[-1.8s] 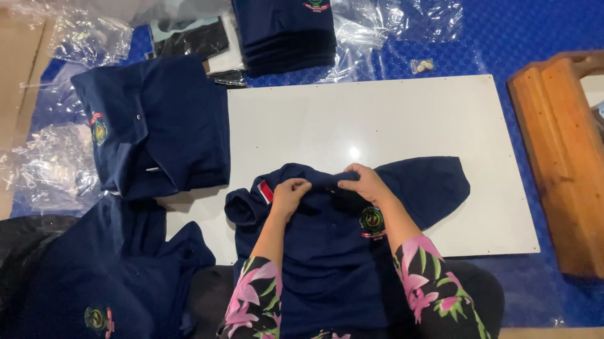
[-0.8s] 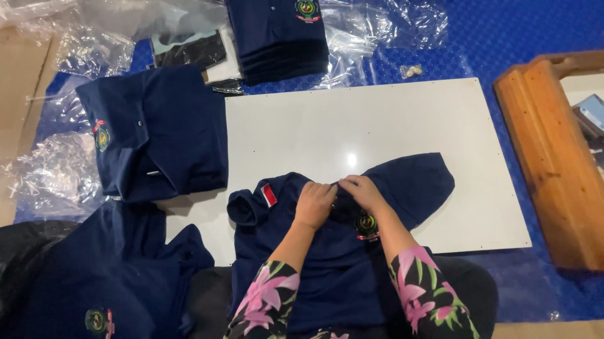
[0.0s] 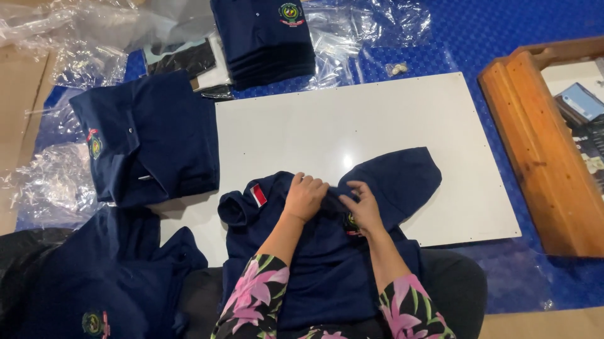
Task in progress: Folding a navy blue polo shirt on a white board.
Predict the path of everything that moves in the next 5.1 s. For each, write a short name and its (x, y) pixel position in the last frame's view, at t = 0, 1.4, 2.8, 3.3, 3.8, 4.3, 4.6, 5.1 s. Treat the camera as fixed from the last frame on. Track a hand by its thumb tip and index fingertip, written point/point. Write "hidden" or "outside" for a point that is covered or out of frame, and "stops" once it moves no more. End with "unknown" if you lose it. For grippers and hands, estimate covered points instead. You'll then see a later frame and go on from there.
navy polo shirt with white back lettering: (324, 273) (315, 257) (315, 259) (318, 258) (320, 263) (322, 265) (323, 265) (325, 256)
left hand: (322, 188)/(324, 188) (291, 176)/(300, 164) (293, 189)/(294, 192) (323, 211)/(321, 195) (335, 245)/(334, 219) (335, 243)/(333, 218) (336, 242)/(332, 216) (266, 189)/(259, 172)
right hand: (341, 196)/(348, 183) (308, 160)/(298, 160) (315, 153)/(310, 151) (322, 142)/(320, 132) (331, 139)/(328, 137) (343, 188)/(337, 181) (337, 171)/(342, 170) (390, 172)/(388, 158)

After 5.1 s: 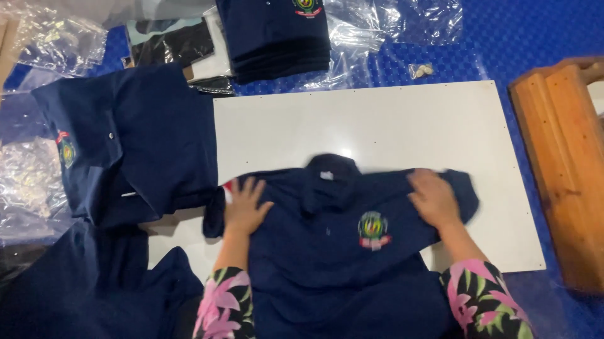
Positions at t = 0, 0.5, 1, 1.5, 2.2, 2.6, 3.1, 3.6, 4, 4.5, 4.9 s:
navy polo shirt with white back lettering: (335, 284) (338, 276) (338, 273) (352, 263) (432, 146) (337, 163) (335, 160) (339, 162) (354, 166) (392, 201) (391, 197)
left hand: (271, 204)/(262, 184) (289, 193)/(284, 175) (261, 165)/(260, 161) (302, 143)/(295, 141) (301, 114)/(307, 105) (276, 184)/(255, 163) (300, 239)/(276, 211) (298, 239)/(274, 212) (239, 232)/(218, 234) (253, 251)/(236, 252) (235, 198)/(238, 203)
right hand: (410, 192)/(409, 176) (374, 184)/(371, 178) (378, 181)/(372, 168) (436, 183)/(440, 172) (399, 260)/(398, 257) (371, 238)/(371, 232) (350, 200)/(342, 195) (468, 175)/(504, 177) (500, 205)/(500, 197) (540, 275)/(537, 264) (455, 238)/(471, 214)

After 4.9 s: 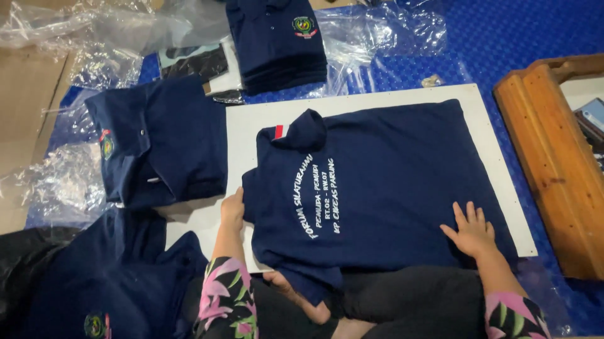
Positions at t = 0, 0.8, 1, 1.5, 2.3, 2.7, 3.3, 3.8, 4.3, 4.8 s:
navy polo shirt with white back lettering: (379, 188) (375, 191) (375, 192) (372, 188) (363, 186) (365, 189) (359, 168) (359, 168) (356, 176) (358, 178)
left hand: (240, 191)/(243, 197) (249, 164)/(242, 163) (304, 154)/(287, 127) (286, 129)/(278, 113) (266, 144)/(254, 132) (252, 133)/(248, 142) (248, 116)/(243, 115) (282, 158)/(268, 141) (278, 273)/(265, 227) (252, 254)/(263, 239)
right hand: (441, 225)/(456, 203) (443, 226)/(459, 205) (443, 230)/(459, 208) (440, 230)/(456, 206) (426, 128)/(435, 120) (396, 127)/(416, 111) (394, 117)/(414, 103) (410, 122)/(413, 118) (442, 213)/(460, 194) (467, 228)/(493, 227)

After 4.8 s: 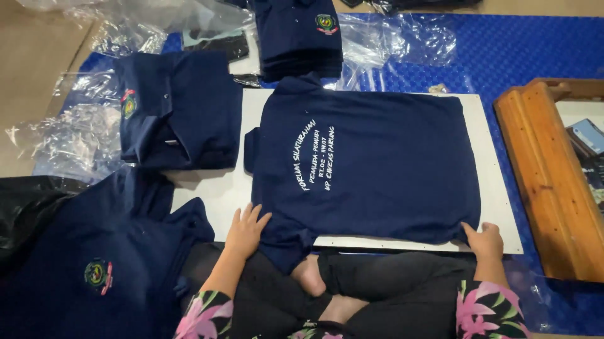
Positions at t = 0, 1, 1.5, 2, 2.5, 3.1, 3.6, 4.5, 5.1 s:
left hand: (259, 226)/(270, 213) (255, 206)/(249, 196) (261, 245)/(256, 248) (264, 158)/(266, 167) (253, 182)/(250, 181) (255, 208)/(250, 209) (260, 204)/(256, 208) (262, 194)/(259, 192) (272, 193)/(275, 197)
right hand: (463, 222)/(487, 224) (440, 253)/(449, 242) (476, 253)/(470, 248) (490, 202)/(487, 198) (474, 193)/(478, 207) (449, 185)/(465, 170) (304, 156)/(306, 149) (312, 162)/(320, 162) (316, 204)/(323, 211)

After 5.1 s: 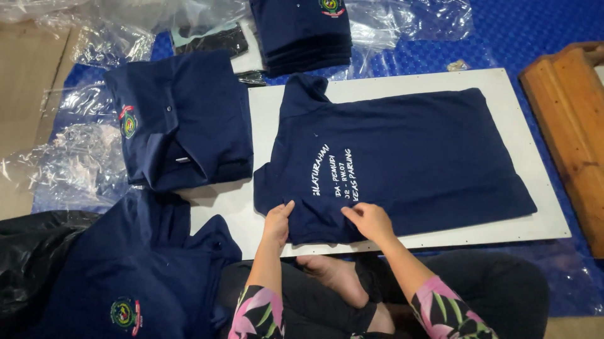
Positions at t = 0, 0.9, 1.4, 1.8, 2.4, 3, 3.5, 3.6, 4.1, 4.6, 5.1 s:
navy polo shirt with white back lettering: (392, 168) (392, 168) (392, 167) (392, 170) (385, 180) (387, 177) (387, 193) (389, 194) (394, 186) (402, 179) (398, 180)
left hand: (293, 200)/(296, 203) (332, 223)/(318, 196) (304, 192)/(292, 186) (297, 153)/(278, 139) (283, 125)/(275, 136) (280, 118)/(276, 122) (265, 183)/(274, 179) (260, 181)/(269, 178) (256, 153)/(252, 147) (280, 147)/(271, 142) (276, 201)/(274, 195)
right hand: (345, 209)/(352, 215) (373, 207)/(381, 188) (461, 186)/(475, 178) (456, 135)/(465, 122) (458, 102)/(446, 95) (477, 108)/(476, 106) (496, 152)/(486, 149) (504, 149)/(493, 150) (434, 134)/(432, 131) (314, 146)/(321, 147) (354, 188)/(352, 191)

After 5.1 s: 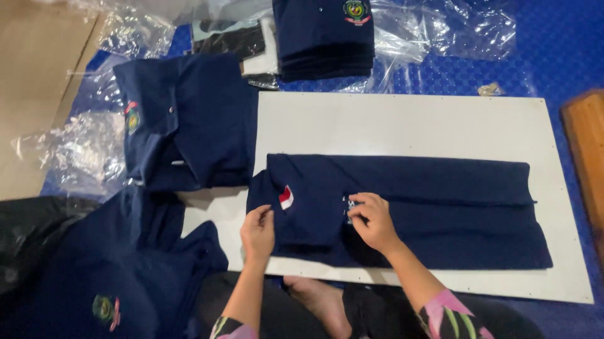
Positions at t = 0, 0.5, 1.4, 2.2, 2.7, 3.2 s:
left hand: (270, 213)/(269, 207) (283, 195)/(280, 192) (288, 194)/(280, 199) (275, 196)/(268, 207) (303, 182)/(288, 165) (285, 229)/(291, 209)
right hand: (353, 212)/(351, 216) (299, 194)/(304, 181) (305, 228)/(309, 206) (307, 209)/(320, 183) (308, 211)/(320, 186) (319, 243)/(317, 203)

